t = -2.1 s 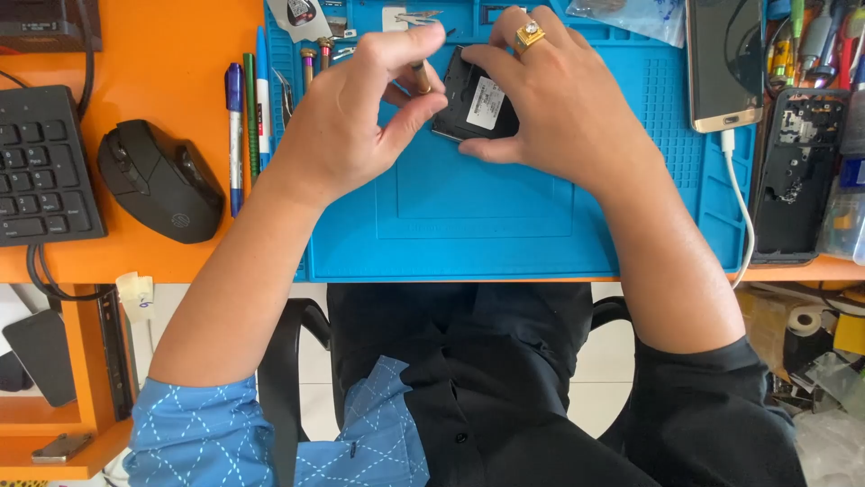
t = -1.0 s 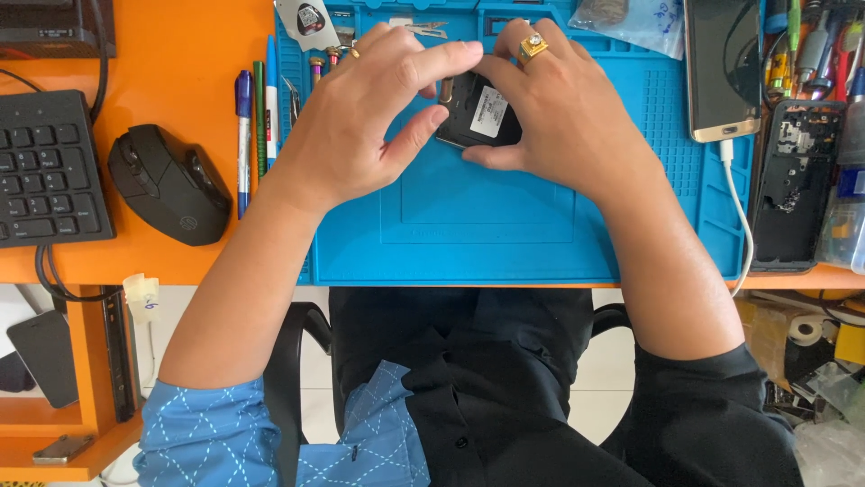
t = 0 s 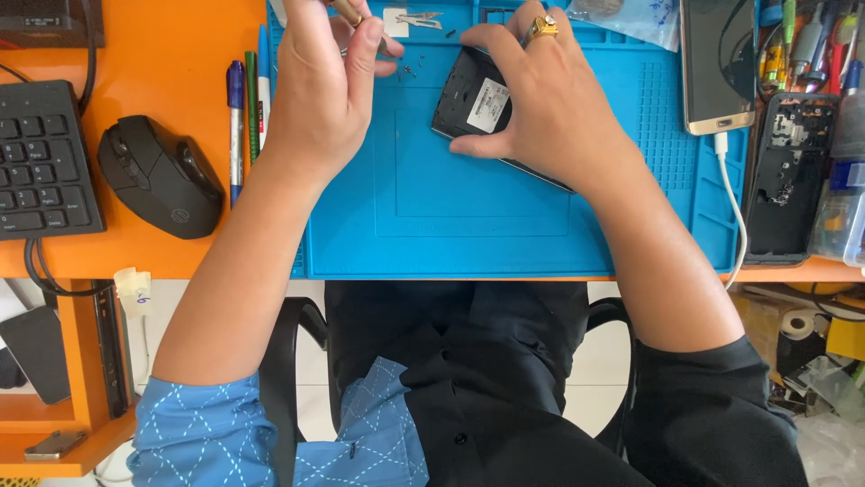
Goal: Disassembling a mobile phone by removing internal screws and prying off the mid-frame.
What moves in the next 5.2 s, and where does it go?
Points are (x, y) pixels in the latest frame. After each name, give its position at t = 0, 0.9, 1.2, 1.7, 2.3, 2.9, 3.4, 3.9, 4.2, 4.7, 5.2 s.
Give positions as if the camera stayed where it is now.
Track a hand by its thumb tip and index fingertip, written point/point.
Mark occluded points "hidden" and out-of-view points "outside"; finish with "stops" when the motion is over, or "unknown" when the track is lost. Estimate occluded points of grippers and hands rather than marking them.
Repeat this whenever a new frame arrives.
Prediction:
black phone with back cover removed: (516, 119) (525, 48) (500, 61) (485, 151) stops
gold precision screwdriver: (359, 23) (393, 57) (359, 39) (410, 76) outside (356, 14) (389, 50) (394, 54) (393, 52) (394, 55) (397, 60)
left hand: (373, 23)/outside (438, 97)/(400, 81) (413, 58)/(378, 65) (448, 111)/(411, 102) (334, 2)/outside (375, 5)/(369, 18) (407, 49)/(410, 52) (414, 49)/(414, 59) (410, 47)/(413, 55) (412, 54)/(415, 58) (418, 58)/(420, 64)
right hand: (451, 148)/(472, 42) (610, 1)/outside (572, 24)/outside (460, 120)/(454, 96) (464, 126)/(460, 92) (470, 101)/(461, 75) (446, 99)/(449, 72) (453, 90)/(461, 84) (443, 105)/(458, 81) (453, 93)/(462, 84) (451, 98)/(464, 88)

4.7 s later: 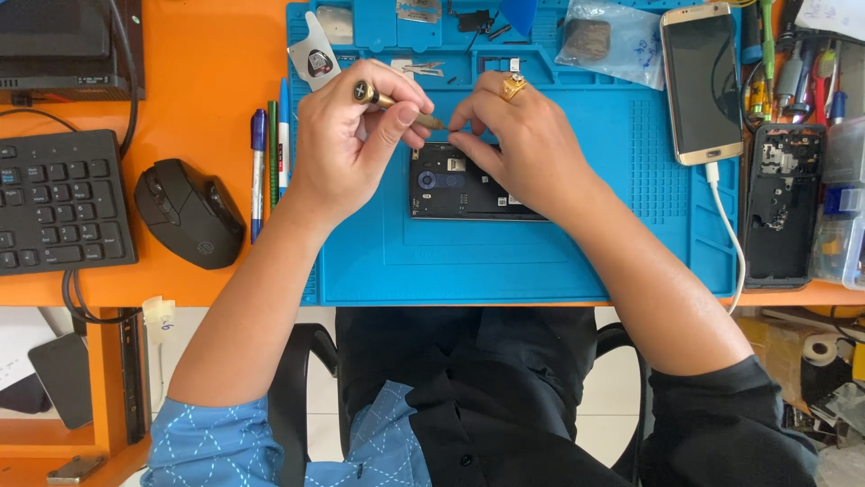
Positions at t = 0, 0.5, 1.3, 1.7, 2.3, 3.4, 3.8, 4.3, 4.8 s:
gold precision screwdriver: (397, 107) (400, 111) (381, 97) (391, 104) (396, 107) (406, 111) (408, 113) (408, 103) (374, 71)
left hand: (413, 107)/(416, 109) (418, 110)/(421, 113) (401, 94)/(377, 60) (410, 101)/(392, 57) (419, 108)/(402, 69) (413, 103)/(429, 78) (417, 98)/(430, 77) (431, 121)/(428, 63) (391, 74)/(382, 63)
right hand: (454, 133)/(461, 126) (452, 138)/(463, 130) (456, 153)/(460, 137) (457, 152)/(449, 141) stops

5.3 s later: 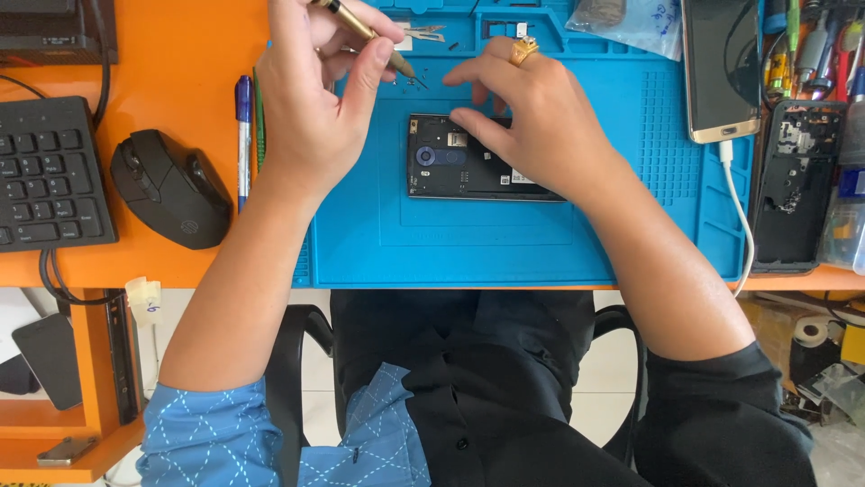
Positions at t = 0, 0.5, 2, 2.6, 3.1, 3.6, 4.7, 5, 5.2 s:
gold precision screwdriver: (370, 37) (391, 55) (377, 56) (397, 91) (413, 115) (420, 126) (437, 125) stops
left hand: (389, 38)/(365, 5) (415, 65)/(382, 2) (399, 54)/(369, 1) (413, 90)/(400, 46) (431, 118)/(424, 80) (450, 132)/(447, 115) (448, 128)/(460, 118) (449, 130)/(462, 119) (454, 144)/(463, 122)
right hand: (455, 112)/(451, 84) (448, 112)/(460, 107) (452, 212)/(432, 106) (463, 189)/(457, 99) (462, 187)/(452, 99) (457, 189)/(463, 102) (460, 190)/(457, 109) stops

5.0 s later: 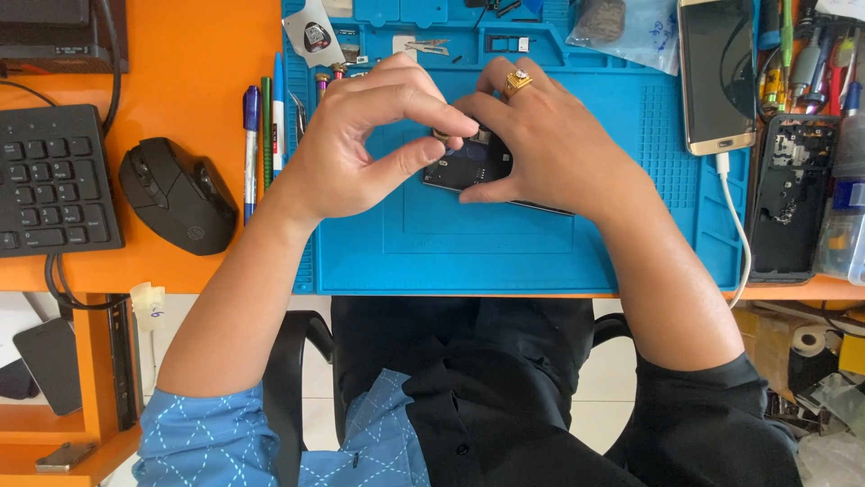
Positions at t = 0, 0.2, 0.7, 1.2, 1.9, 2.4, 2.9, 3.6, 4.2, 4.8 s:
gold precision screwdriver: (445, 135) (444, 139) (441, 146) (405, 77) (384, 56) (397, 75) (395, 74) (393, 73) (407, 76) (419, 84)
left hand: (453, 141)/(466, 132) (458, 155)/(467, 134) (453, 153)/(472, 143) (440, 104)/(432, 49) (413, 64)/(398, 52) (430, 85)/(405, 66) (431, 86)/(405, 66) (428, 84)/(405, 65) (429, 91)/(403, 38) (437, 101)/(424, 40)
right hand: (462, 201)/(460, 122) (460, 199)/(461, 119) (460, 199)/(460, 120) (466, 194)/(464, 117) (472, 118)/(470, 92) (455, 114)/(460, 99) (453, 114)/(463, 109) (454, 112)/(464, 107) (456, 127)/(450, 120) (453, 128)/(447, 122)

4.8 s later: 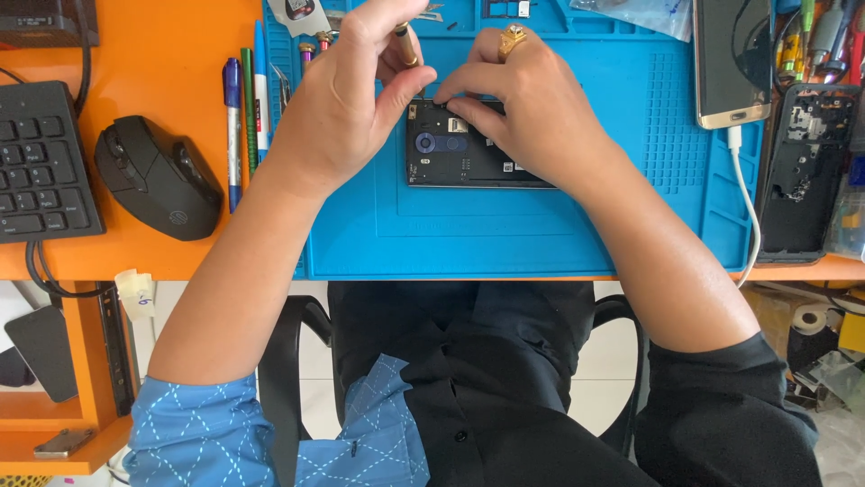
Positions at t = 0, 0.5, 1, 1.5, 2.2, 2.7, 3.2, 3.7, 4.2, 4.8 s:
gold precision screwdriver: (409, 54) (418, 69) (417, 70) (417, 69) (393, 50) (373, 40) (354, 20) (374, 26) (387, 37) (391, 41)
left hand: (430, 73)/(413, 3) (417, 63)/(440, 31) (413, 56)/(436, 31) (408, 55)/(438, 27) (397, 38)/(392, 17) (379, 24)/(371, 7) (345, 3)/outside (375, 14)/outside (384, 26)/outside (387, 27)/outside
right hand: (449, 103)/(442, 97) (445, 100)/(434, 104) (447, 100)/(434, 101) (449, 102)/(433, 101) (455, 102)/(444, 87) (453, 99)/(434, 94) (463, 87)/(449, 85) (471, 75)/(460, 66) (446, 97)/(449, 76) (451, 92)/(456, 88)

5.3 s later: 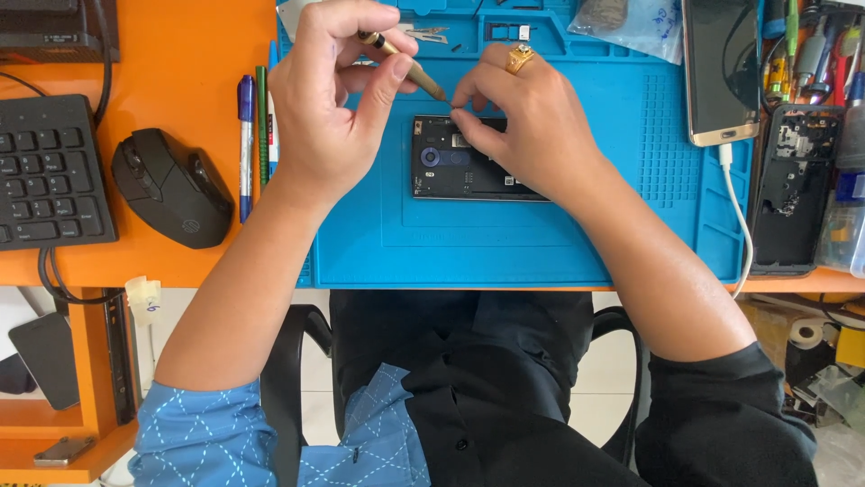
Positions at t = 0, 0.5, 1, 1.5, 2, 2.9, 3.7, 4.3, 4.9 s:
gold precision screwdriver: (406, 66) (387, 56) (409, 83) (422, 100) (433, 100) (442, 103) (445, 108) stops
left hand: (403, 56)/(390, 27) (383, 44)/(353, 13) (416, 76)/(387, 48) (431, 97)/(418, 66) (438, 110)/(431, 79) (458, 114)/(449, 93) (450, 114)/(460, 101) (454, 119)/(456, 103) (462, 130)/(459, 107)
right hand: (458, 107)/(462, 105) (469, 213)/(459, 104) (471, 205)/(459, 107) stops

